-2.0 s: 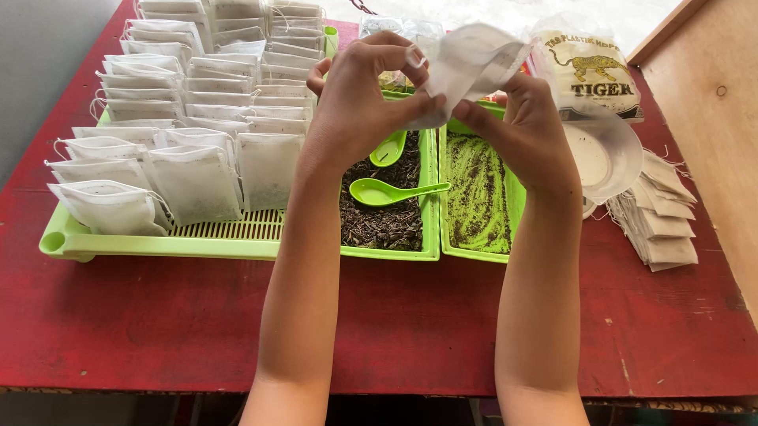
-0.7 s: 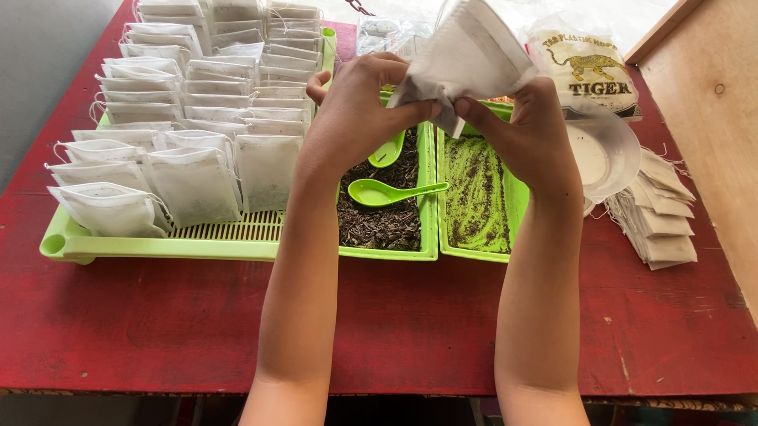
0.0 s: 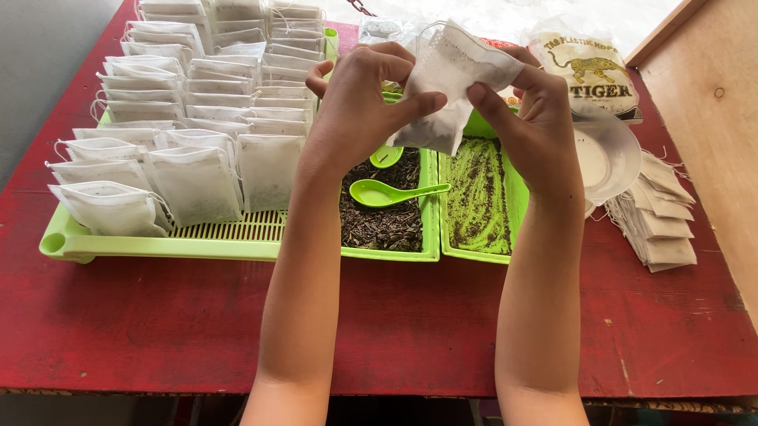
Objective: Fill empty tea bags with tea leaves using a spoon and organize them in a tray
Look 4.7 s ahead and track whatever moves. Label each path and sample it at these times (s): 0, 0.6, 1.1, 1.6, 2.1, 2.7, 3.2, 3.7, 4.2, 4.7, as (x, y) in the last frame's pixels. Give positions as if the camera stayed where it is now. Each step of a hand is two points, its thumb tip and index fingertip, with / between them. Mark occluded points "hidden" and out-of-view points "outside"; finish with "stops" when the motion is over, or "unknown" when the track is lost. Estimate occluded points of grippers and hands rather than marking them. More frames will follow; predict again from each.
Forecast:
white drawstring tea bag: (450, 85) (444, 116) (453, 117) (441, 121) (437, 122) (429, 125) (429, 131) (451, 127) (416, 79) (418, 83)
left hand: (452, 96)/(410, 115) (446, 92)/(433, 91) (447, 99)/(439, 94) (444, 102)/(434, 78) (442, 95)/(429, 94) (436, 104)/(433, 95) (433, 98)/(429, 97) (454, 162)/(447, 138) (402, 117)/(391, 110) (404, 116)/(394, 106)
right hand: (468, 85)/(464, 75) (452, 103)/(453, 86) (446, 101)/(458, 86) (454, 98)/(457, 86) (441, 101)/(452, 89) (445, 99)/(448, 88) (455, 99)/(457, 95) (470, 98)/(470, 86) (443, 176)/(456, 173) (423, 167)/(429, 158)

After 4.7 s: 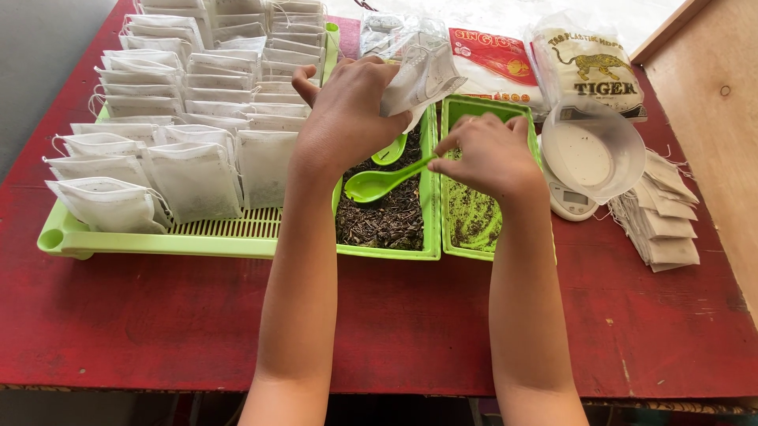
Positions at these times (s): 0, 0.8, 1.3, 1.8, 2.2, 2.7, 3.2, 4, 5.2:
white drawstring tea bag: (420, 80) (418, 75) (414, 78) (368, 126) (380, 141) (397, 131) (383, 123) (388, 92) (449, 54)
green plastic spoon: (386, 181) (377, 181) (404, 176) (442, 142) (457, 108) (443, 80) (471, 65) (399, 191) (401, 192)
left hand: (406, 114)/(396, 104) (399, 105)/(387, 106) (394, 114)/(389, 107) (317, 136)/(334, 144) (335, 157)/(342, 155) (396, 163)/(364, 156) (381, 139)/(351, 155) (381, 110)/(369, 120) (440, 111)/(419, 115)
right hand: (425, 165)/(431, 157) (395, 152)/(396, 156) (433, 131)/(433, 139) (508, 91)/(501, 100) (540, 66)/(527, 79) (516, 50)/(505, 58) (571, 45)/(555, 56) (452, 166)/(458, 179) (455, 101)/(452, 63)

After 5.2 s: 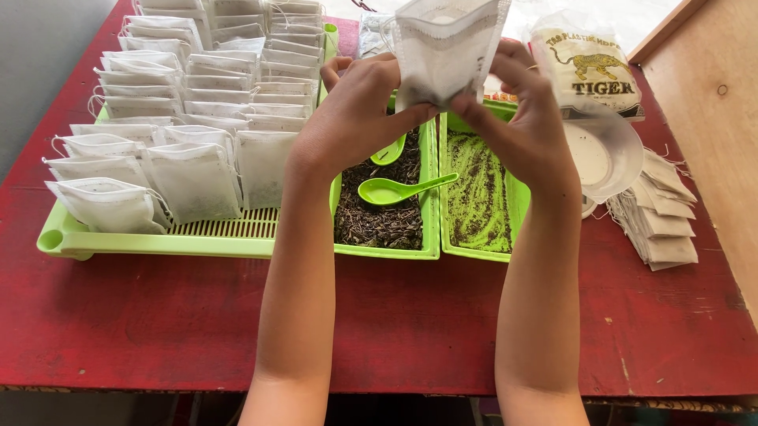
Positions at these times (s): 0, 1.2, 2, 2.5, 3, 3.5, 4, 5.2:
white drawstring tea bag: (445, 53) (461, 49) (460, 78) (462, 72) (464, 69) (470, 59) (448, 64) (455, 73)
left hand: (437, 110)/(417, 114) (455, 94)/(430, 106) (447, 79)/(445, 93) (462, 84)/(427, 97) (459, 60)/(449, 93) (461, 90)/(443, 109) (458, 135)/(425, 119) (435, 92)/(423, 90)
right hand: (452, 100)/(448, 62) (460, 105)/(451, 85) (467, 92)/(465, 68) (461, 98)/(456, 82) (473, 80)/(473, 75) (472, 82)/(467, 74) (454, 91)/(454, 73) (450, 91)/(451, 99)

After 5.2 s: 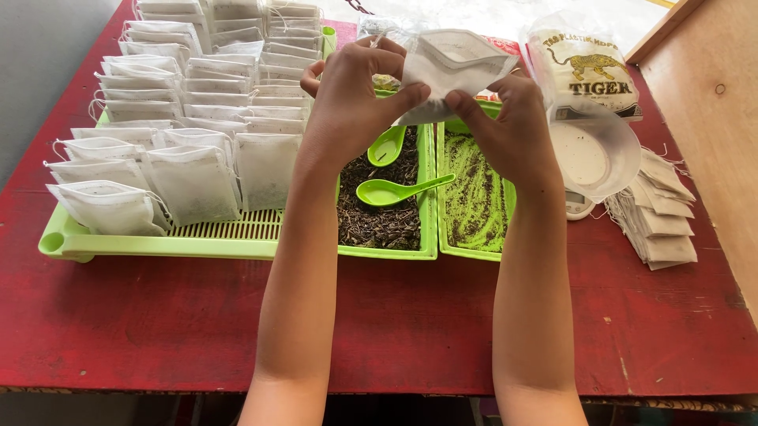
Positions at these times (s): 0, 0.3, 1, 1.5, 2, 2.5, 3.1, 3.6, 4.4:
white drawstring tea bag: (450, 75) (447, 79) (420, 91) (433, 77) (572, 86) (624, 107) (604, 112) stops
left hand: (431, 94)/(418, 91) (430, 94)/(413, 98) (401, 80)/(391, 82) (409, 61)/(408, 60) (543, 64)/(547, 72) (592, 89)/(603, 93) (570, 100)/(571, 97) (553, 99)/(555, 103) (582, 101)/(576, 94)
right hand: (446, 93)/(447, 100) (443, 99)/(440, 104) (448, 86)/(460, 86) (457, 76)/(468, 76) (602, 83)/(609, 83) (648, 111)/(654, 112) (630, 124)/(631, 122) (647, 126)/(640, 124) (646, 123)/(634, 117)

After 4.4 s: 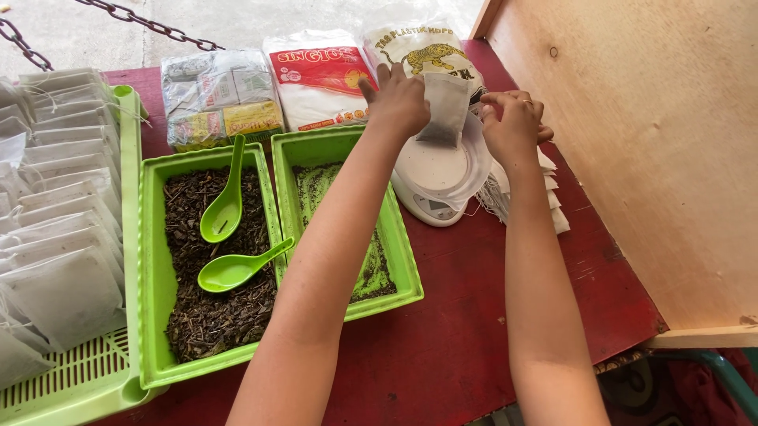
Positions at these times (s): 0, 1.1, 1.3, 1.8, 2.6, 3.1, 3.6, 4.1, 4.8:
white drawstring tea bag: (444, 109) (427, 108) (357, 121) (86, 214) (64, 324) stops
left hand: (423, 102)/(418, 93) (395, 101)/(390, 100) (326, 115)/(323, 114) (42, 217)/(32, 215) outside (167, 215)/(182, 213) (415, 158)/(417, 146) (500, 153)/(504, 157) (510, 158)/(503, 154)
right hand: (487, 110)/(477, 105) (459, 101)/(465, 96) (391, 109)/(397, 102) (133, 201)/(144, 192) (104, 293)/(114, 286) (203, 226)/(215, 224) (459, 144)/(457, 142) (547, 153)/(544, 155) (548, 154)/(548, 154)

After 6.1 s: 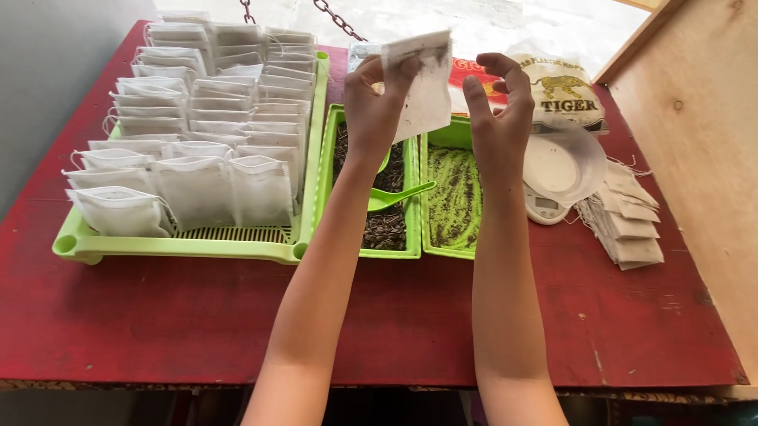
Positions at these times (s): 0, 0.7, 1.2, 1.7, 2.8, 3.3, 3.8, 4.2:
white drawstring tea bag: (419, 85) (424, 137) (427, 150) (442, 154) (450, 146) (431, 135) (432, 131) (431, 128)
left hand: (416, 59)/(419, 69) (425, 127)/(425, 129) (425, 124)/(421, 129) (436, 132)/(432, 120) (440, 126)/(424, 92) (415, 108)/(410, 102) (413, 109)/(411, 105) (451, 120)/(422, 109)
right hand: (470, 82)/(479, 62) (441, 130)/(442, 124) (441, 132)/(437, 126) (441, 130)/(452, 126) (447, 118)/(459, 115) (493, 96)/(459, 97) (461, 118)/(465, 110) (456, 112)/(465, 111)

